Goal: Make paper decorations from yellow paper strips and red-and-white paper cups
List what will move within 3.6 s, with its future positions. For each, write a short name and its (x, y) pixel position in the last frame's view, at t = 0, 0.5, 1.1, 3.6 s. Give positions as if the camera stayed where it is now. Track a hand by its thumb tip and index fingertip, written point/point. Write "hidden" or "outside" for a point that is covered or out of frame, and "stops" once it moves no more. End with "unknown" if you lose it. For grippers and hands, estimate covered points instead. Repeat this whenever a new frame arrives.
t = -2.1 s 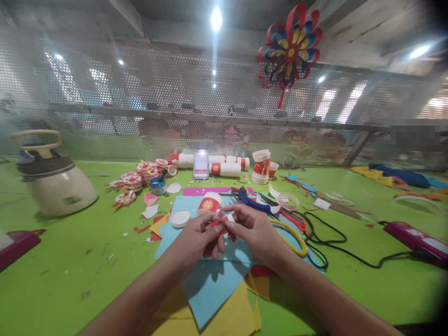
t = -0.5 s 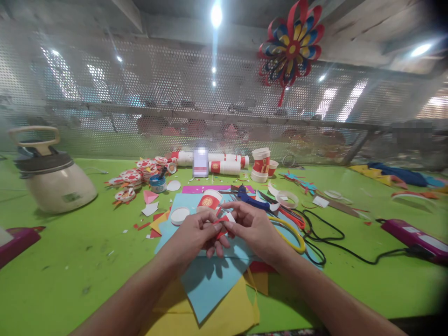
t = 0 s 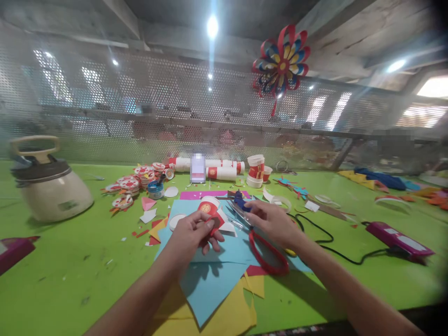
small red-and-white paper cup piece: (214, 220) (208, 218) (201, 207) (208, 216)
large scissors with red and yellow handles: (251, 230) (251, 230) (258, 244) hidden
left hand: (220, 221)/(215, 226) (214, 214)/(208, 220) (202, 205)/(197, 212) (214, 215)/(211, 224)
right hand: (247, 215)/(244, 211) (265, 247)/(252, 221) (257, 260)/(250, 254) unknown

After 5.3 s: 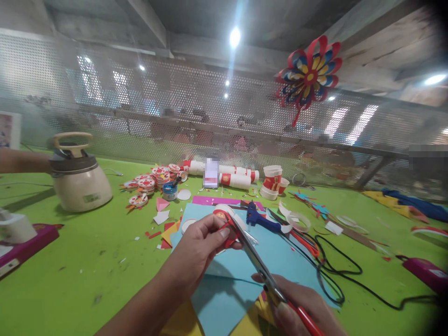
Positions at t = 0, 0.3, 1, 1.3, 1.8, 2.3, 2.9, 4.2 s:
small red-and-white paper cup piece: (229, 231) (230, 233) (230, 233) (240, 254) (237, 256) (239, 245) (240, 240) (233, 230)
large scissors with red and yellow handles: hidden hidden hidden (277, 236) (254, 238) (257, 231) (261, 231) (288, 288)
left hand: (234, 228)/(231, 237) (233, 228)/(230, 237) (235, 229)/(228, 239) (244, 249)/(240, 258) (248, 263)/(241, 267) (248, 250)/(250, 254) (249, 243)/(251, 250) (238, 230)/(235, 237)

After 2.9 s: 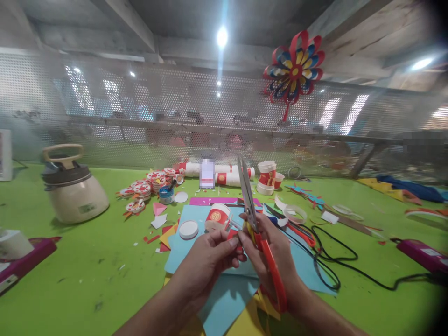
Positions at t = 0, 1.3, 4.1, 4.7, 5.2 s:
small red-and-white paper cup piece: (233, 236) (226, 227) stops
large scissors with red and yellow handles: (253, 226) (281, 278) (279, 284) stops
left hand: (242, 238)/(244, 245) (230, 226)/(228, 233) (231, 231)/(227, 240) stops
right hand: (241, 234)/(240, 221) (282, 300)/(284, 298) (274, 303)/(266, 298) (271, 300)/(268, 299) unknown

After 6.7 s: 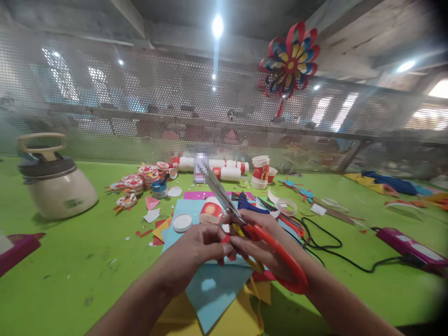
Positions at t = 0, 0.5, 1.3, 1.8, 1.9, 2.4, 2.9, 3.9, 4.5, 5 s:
small red-and-white paper cup piece: (225, 239) (230, 234) (231, 223) (228, 223) (228, 224) (226, 225) (225, 222) (222, 222) (224, 223) (227, 225)
large scissors with red and yellow handles: (238, 220) (248, 217) (251, 215) (249, 214) (250, 215) (257, 208) (288, 280) (271, 276) (272, 278) (276, 280)
left hand: (236, 249)/(233, 253) (237, 242)/(239, 243) (234, 227)/(237, 234) (235, 229)/(233, 239) (236, 230)/(234, 240) (231, 229)/(227, 239) (228, 226)/(221, 235) (227, 226)/(224, 234) (230, 227)/(224, 235) (232, 229)/(229, 236)
right hand: (229, 241)/(220, 228) (234, 235)/(231, 219) (237, 223)/(236, 207) (235, 224)/(236, 208) (235, 224)/(235, 209) (246, 219)/(241, 211) (284, 293)/(273, 287) (270, 289)/(259, 290) (268, 293)/(260, 291) (269, 300)/(267, 296)

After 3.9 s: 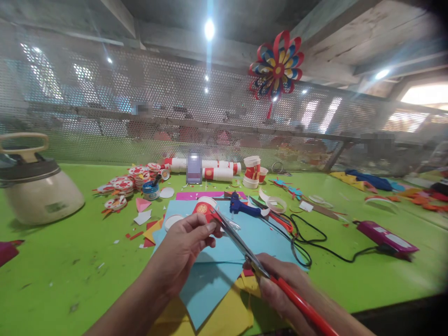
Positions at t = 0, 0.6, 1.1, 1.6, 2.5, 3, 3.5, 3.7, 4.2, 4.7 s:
right hand: (257, 280)/(248, 283) (255, 284)/(249, 285) (256, 290)/(255, 289) (251, 285)/(248, 280) (255, 288)/(257, 289) unknown

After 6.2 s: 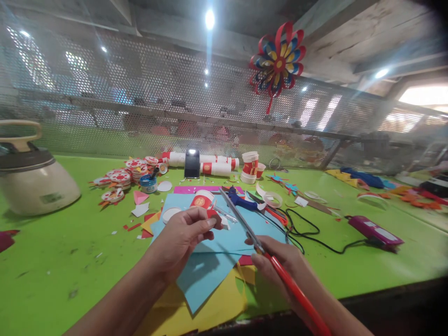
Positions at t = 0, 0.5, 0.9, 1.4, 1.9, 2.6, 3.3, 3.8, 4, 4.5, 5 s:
small red-and-white paper cup piece: (214, 217) (217, 227) (218, 230) (222, 221) (220, 223) (221, 216) (220, 216) (212, 210) stops
large scissors with red and yellow handles: (258, 246) (230, 213) (229, 218) (240, 203) (239, 203) (238, 209) (238, 211) (257, 246) (256, 256) (253, 259) (252, 260)
left hand: (219, 220)/(213, 226) (228, 236)/(222, 241) (224, 243)/(226, 243) (212, 217)/(225, 227) (215, 215)/(229, 227) (227, 221)/(225, 230) (224, 221)/(222, 230) (215, 213)/(212, 221) stops
right hand: (248, 256)/(246, 253) (221, 231)/(217, 221) (223, 237)/(210, 223) (227, 220)/(222, 205) (227, 221)/(224, 207) (224, 221)/(223, 207) (225, 220)/(223, 206) (254, 259)/(246, 252) (249, 273)/(242, 268) (245, 275)/(236, 265) (244, 273)/(234, 266)

